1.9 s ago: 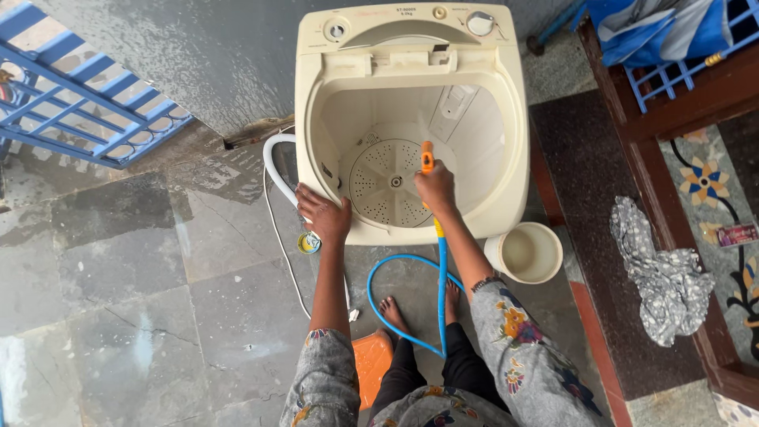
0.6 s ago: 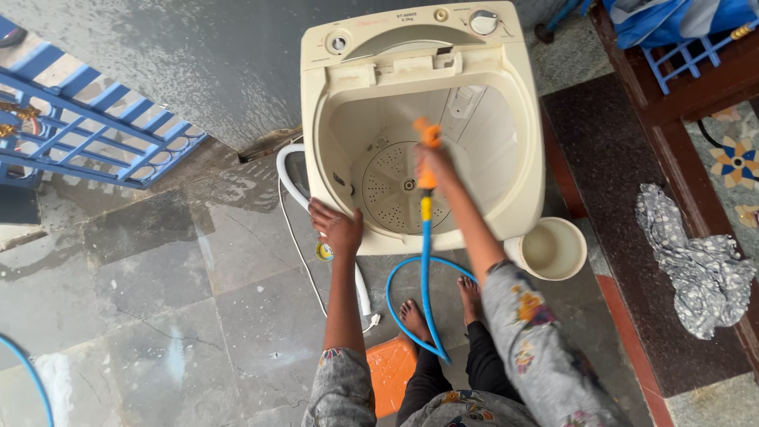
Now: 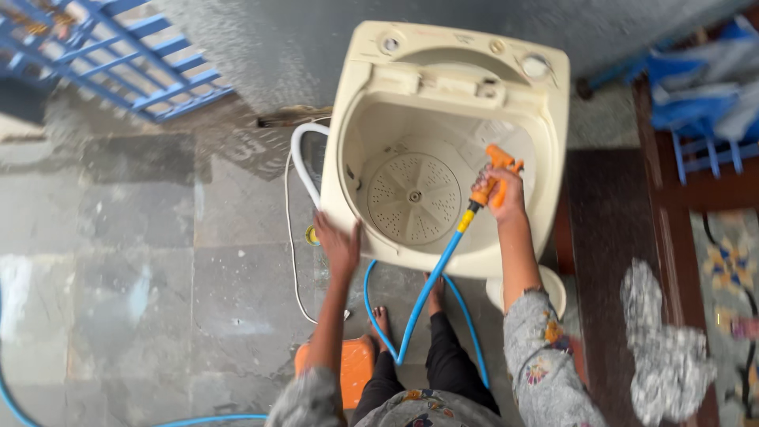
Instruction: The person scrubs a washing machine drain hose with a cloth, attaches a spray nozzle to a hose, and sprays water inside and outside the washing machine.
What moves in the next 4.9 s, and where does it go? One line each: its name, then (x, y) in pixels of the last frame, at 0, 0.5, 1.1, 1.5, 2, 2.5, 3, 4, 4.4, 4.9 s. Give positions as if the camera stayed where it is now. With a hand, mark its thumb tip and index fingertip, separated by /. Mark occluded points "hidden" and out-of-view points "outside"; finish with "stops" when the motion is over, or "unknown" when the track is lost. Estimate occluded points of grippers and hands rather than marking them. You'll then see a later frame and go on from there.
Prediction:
orange spray nozzle: (493, 176) (481, 169) (447, 180) (432, 204) (410, 226) (466, 212) (524, 198) (504, 174) (498, 183) (470, 202)
blue garden hose: (427, 291) (453, 290) (473, 290) (484, 302) (471, 315) (444, 334) (419, 252) (488, 292) (525, 313) (523, 298)
left hand: (359, 224)/(320, 214) (452, 314)/(454, 319) (481, 318)/(484, 328) (498, 334)/(499, 351) (490, 353)/(486, 367) (437, 342)/(433, 344) (392, 264)/(391, 263) (487, 188)/(466, 188) (479, 185)/(464, 197) (453, 204)/(438, 220)
right hand: (492, 172)/(492, 170) (481, 164)/(477, 164) (441, 174)/(442, 176) (421, 203)/(426, 203) (396, 227)/(401, 228) (437, 242)/(448, 242) (522, 185)/(521, 189) (498, 166)/(498, 169) (537, 164)/(515, 155) (508, 176)/(504, 170)

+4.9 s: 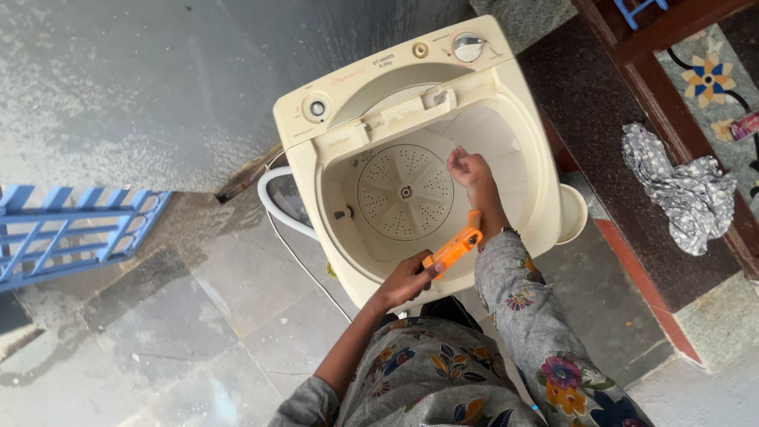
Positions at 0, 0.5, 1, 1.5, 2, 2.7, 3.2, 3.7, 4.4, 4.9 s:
orange spray nozzle: (457, 246) (449, 235) (439, 235) (437, 231) (432, 230) (444, 245) (435, 245) (446, 252) (479, 327) (506, 375)
blue garden hose: (558, 310) (549, 305) hidden hidden hidden (384, 310) (377, 308) (574, 342) (554, 357) outside
left hand: (444, 264)/(436, 274) (439, 255)/(432, 265) (437, 258)/(420, 262) (440, 255)/(419, 262) (436, 253)/(417, 263) (433, 260)/(428, 270) (428, 248)/(415, 275) (446, 285)/(420, 276) (491, 374)/(456, 340) outside
right hand: (465, 157)/(458, 152) (452, 169)/(436, 173) (428, 171)/(424, 179) (419, 182)/(421, 180) (451, 196)/(449, 200) (453, 209)/(450, 214) (495, 263)/(488, 247) (485, 265)/(481, 248) (472, 336)/(470, 328) (497, 385)/(498, 381)

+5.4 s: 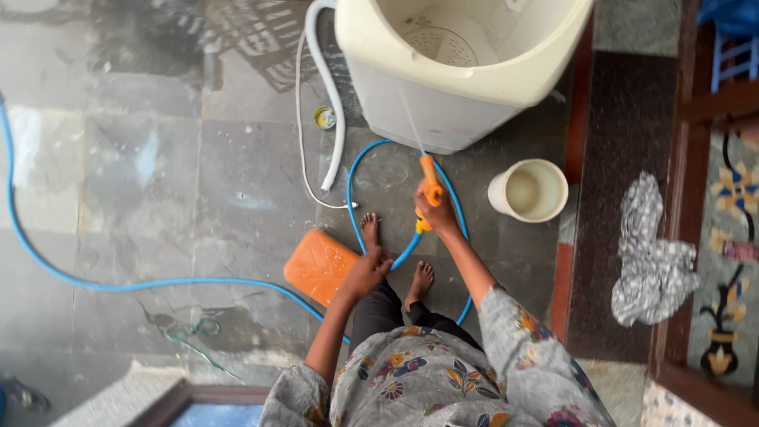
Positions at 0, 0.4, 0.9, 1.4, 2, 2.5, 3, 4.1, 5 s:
orange spray nozzle: (429, 187) (413, 200) (399, 173) (412, 196) (433, 209) (452, 189) (444, 213) (476, 219) (548, 214)
blue garden hose: (401, 259) (394, 277) (394, 266) (406, 287) (412, 304) (407, 290) (417, 303) (446, 309) (555, 301)
left hand: (388, 261)/(384, 257) (388, 211)/(389, 210) (386, 173)/(396, 172) (383, 204)/(398, 209) (350, 223)/(365, 222) (350, 228)/(363, 228) (351, 234)/(363, 235) (379, 248)/(388, 250) (475, 320)/(480, 311)
right hand: (414, 195)/(418, 194) (403, 207)/(406, 205) (389, 176)/(391, 173) (398, 199)/(403, 199) (418, 212)/(423, 212) (437, 193)/(441, 191) (432, 216)/(437, 217) (463, 225)/(469, 225) (542, 221)/(543, 214)

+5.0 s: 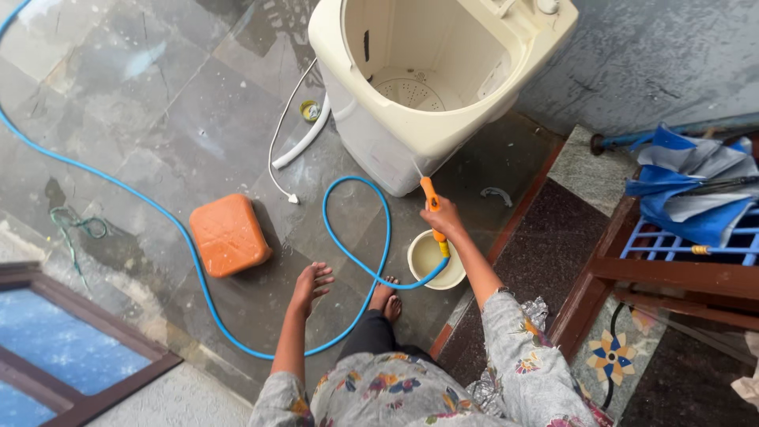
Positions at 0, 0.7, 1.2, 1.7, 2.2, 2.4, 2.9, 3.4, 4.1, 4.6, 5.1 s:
orange spray nozzle: (433, 204) (447, 191) (460, 193) (455, 232) (448, 216) (449, 216) (455, 198) (473, 193) (445, 191) (464, 192) (482, 187)
blue garden hose: (397, 286) (416, 258) (439, 255) (377, 252) (429, 261) (429, 261) (442, 284) (432, 306) (418, 292) (415, 289) (407, 290)
cream washing machine: (429, 77) (429, 77) (429, 77) (422, 74) (405, 72) (420, 103) stops
left hand: (318, 260)/(329, 261) (347, 273)/(352, 274) (412, 220)/(397, 206) (422, 167)/(418, 136) (334, 134)/(318, 126) (361, 161)/(349, 157) (347, 316)/(350, 318) (368, 383)/(373, 388) (357, 350)/(358, 353) (340, 353)/(343, 354) (328, 358)/(330, 359)
right hand: (425, 207)/(429, 203) (443, 202)/(447, 198) (453, 203)/(456, 200) (451, 239)/(452, 236) (450, 229)/(451, 224) (447, 227)/(448, 219) (449, 210)/(453, 206) (461, 204)/(465, 201) (438, 200)/(441, 195) (454, 202)/(457, 197) (469, 193)/(472, 190)

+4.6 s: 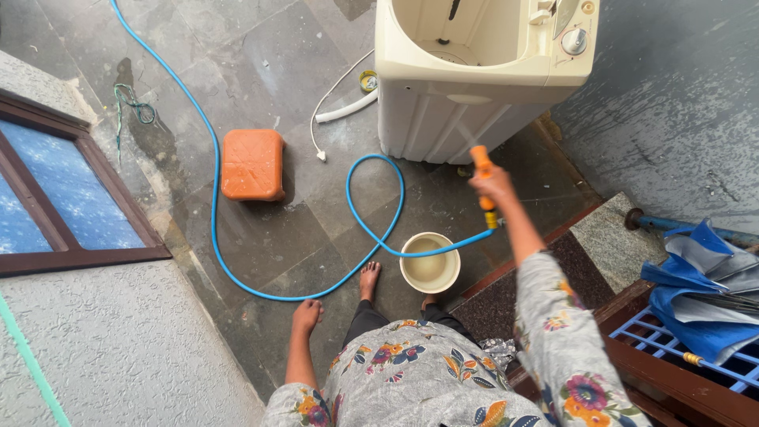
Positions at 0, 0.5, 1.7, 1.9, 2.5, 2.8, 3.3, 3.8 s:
orange spray nozzle: (484, 172) (503, 171) (486, 194) (456, 195) (408, 231) (457, 233) (469, 234) (589, 188)
blue garden hose: (409, 255) (402, 254) (399, 259) (393, 263) (357, 229) (385, 241) (405, 258) (488, 254)
left hand: (321, 294)/(323, 298) (309, 297)/(310, 300) (297, 293)/(299, 299) (300, 293)/(302, 297) (388, 214)/(403, 223) (438, 221)/(443, 233) (475, 230)/(470, 239) (488, 181)/(485, 178)
right hand: (471, 179)/(475, 176) (488, 174)/(492, 172) (474, 198)/(477, 196) (445, 200)/(448, 201) (407, 242)/(407, 232) (450, 241)/(452, 234) (458, 244)/(461, 240) (570, 194)/(574, 191)

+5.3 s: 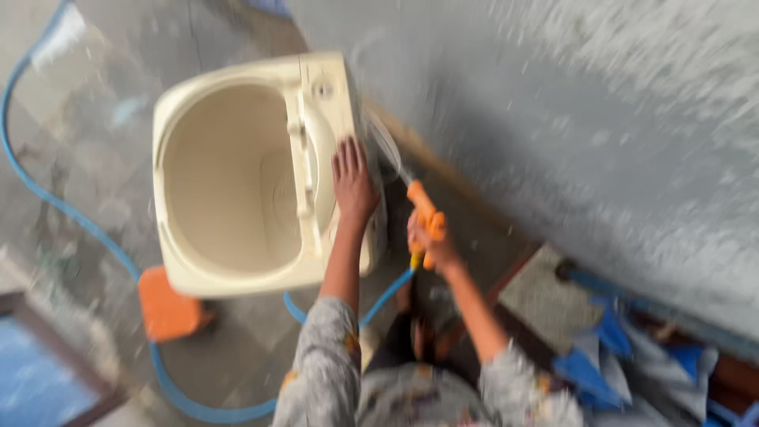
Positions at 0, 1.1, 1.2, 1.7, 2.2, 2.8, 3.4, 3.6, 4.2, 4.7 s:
orange spray nozzle: (425, 217) (407, 213) (408, 206) (415, 207) (399, 221) (394, 244) (400, 244) (402, 245) (409, 239) (413, 228)
blue garden hose: (382, 299) (394, 261) (386, 264) (375, 267) (376, 258) (371, 254) (362, 273) (359, 277) (362, 270) (368, 263)
cream washing machine: (267, 178) (276, 136) (276, 135) (271, 129) (269, 119) (265, 102) (263, 106) (262, 107) (251, 92) (251, 91)
left hand: (364, 177)/(354, 137) (352, 152)/(352, 117) (354, 150)/(352, 116) (353, 146)/(351, 112) (349, 138)/(352, 106) (351, 132)/(356, 101) (352, 129)/(362, 99) (348, 124)/(358, 95) (340, 107)/(347, 81) (340, 111)/(349, 82)
right hand: (410, 228)/(412, 228) (403, 218)/(401, 214) (401, 212)/(400, 210) (407, 212)/(408, 216) (394, 229)/(394, 223) (394, 252)/(397, 244) (399, 253)/(402, 249) (402, 253)/(404, 249) (408, 248)/(411, 245) (410, 238)/(414, 235)

